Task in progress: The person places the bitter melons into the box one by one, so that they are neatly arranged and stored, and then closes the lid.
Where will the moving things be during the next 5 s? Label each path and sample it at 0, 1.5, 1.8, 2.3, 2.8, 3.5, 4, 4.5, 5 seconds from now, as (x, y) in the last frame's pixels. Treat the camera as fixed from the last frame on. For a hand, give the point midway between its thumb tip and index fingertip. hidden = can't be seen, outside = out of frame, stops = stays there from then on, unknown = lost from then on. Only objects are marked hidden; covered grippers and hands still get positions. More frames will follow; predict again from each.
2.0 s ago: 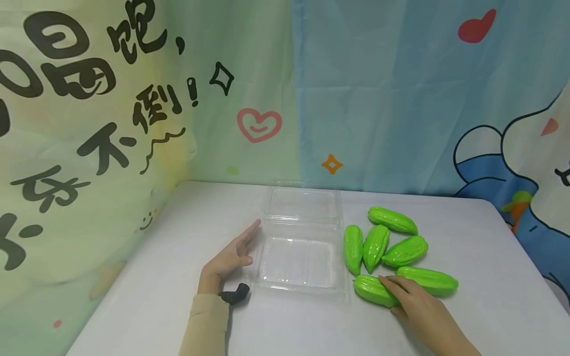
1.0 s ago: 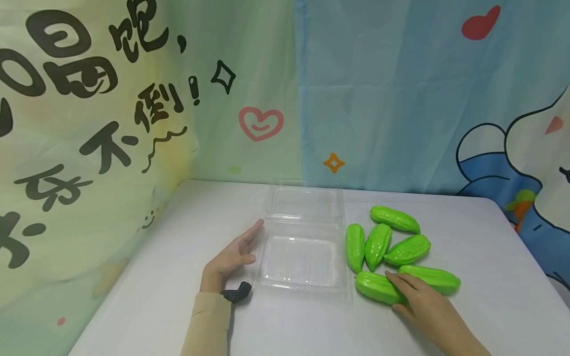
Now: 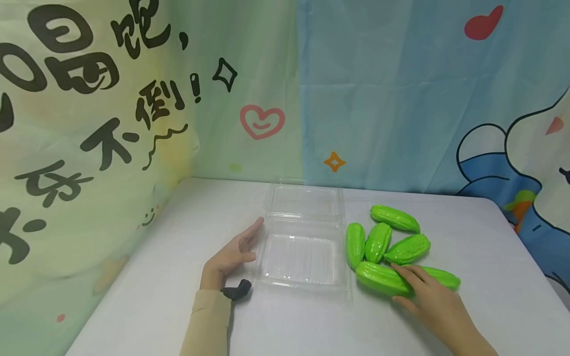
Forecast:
green bitter melon: (384, 280) (346, 246) (331, 238) (315, 232) (304, 234) (288, 238) (282, 245) (275, 249) (273, 251)
right hand: (395, 280) (363, 246) (347, 239) (330, 236) (315, 239) (299, 240) (292, 245) (286, 250) (282, 252)

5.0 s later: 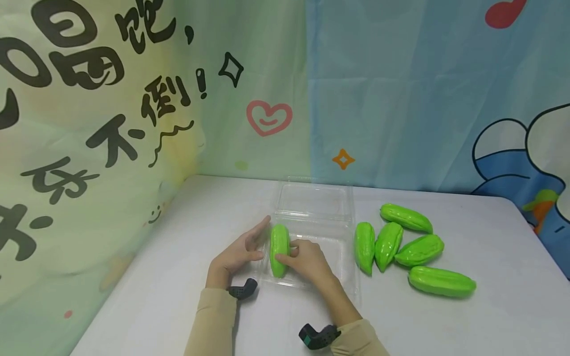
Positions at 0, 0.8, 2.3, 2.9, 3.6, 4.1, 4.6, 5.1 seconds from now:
right hand: (288, 252) (288, 246) (294, 239) (326, 228) (371, 223) (369, 231) stops

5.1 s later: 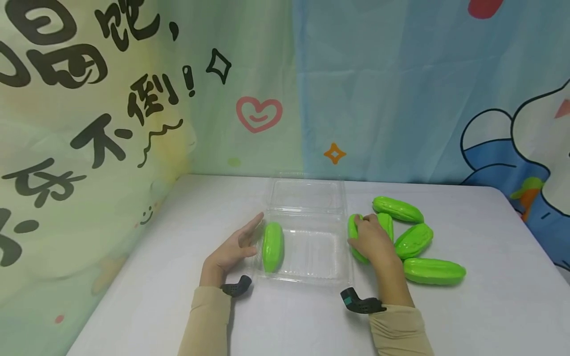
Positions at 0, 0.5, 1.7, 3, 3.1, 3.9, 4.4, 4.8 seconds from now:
green bitter melon: (358, 239) (357, 239) (368, 233) (349, 220) (344, 221) (307, 238) (298, 245) (294, 249)
right hand: (358, 226) (360, 226) (372, 224) (355, 215) (350, 215) (316, 232) (306, 240) (303, 244)

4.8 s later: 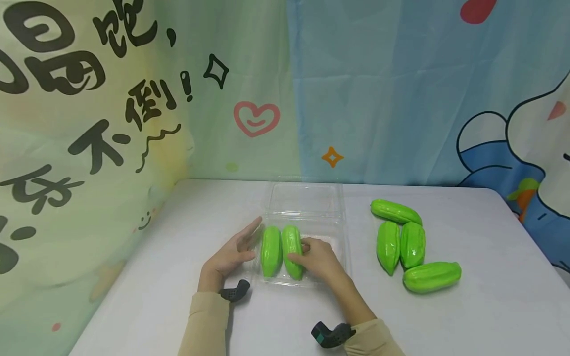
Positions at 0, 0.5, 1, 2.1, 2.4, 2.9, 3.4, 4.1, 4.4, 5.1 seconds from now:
right hand: (301, 247) (301, 248) (302, 248) (305, 247) (311, 237) (350, 216) (409, 210) (419, 227) (418, 231) (419, 234)

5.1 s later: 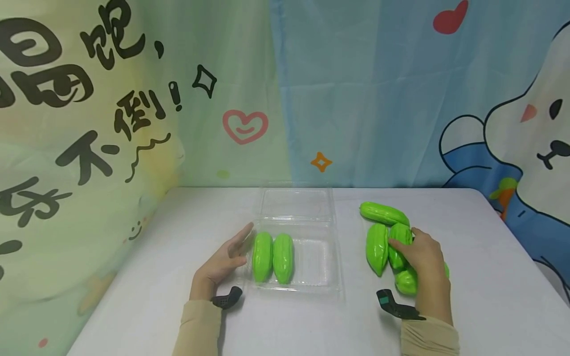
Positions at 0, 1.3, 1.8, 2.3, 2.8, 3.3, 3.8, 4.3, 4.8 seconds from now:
green bitter melon: (400, 247) (402, 245) (401, 242) (401, 237) (400, 234) (397, 229) (391, 223) (376, 220) (360, 221)
right hand: (406, 234) (409, 231) (409, 229) (409, 224) (409, 221) (405, 215) (400, 209) (386, 205) (371, 206)

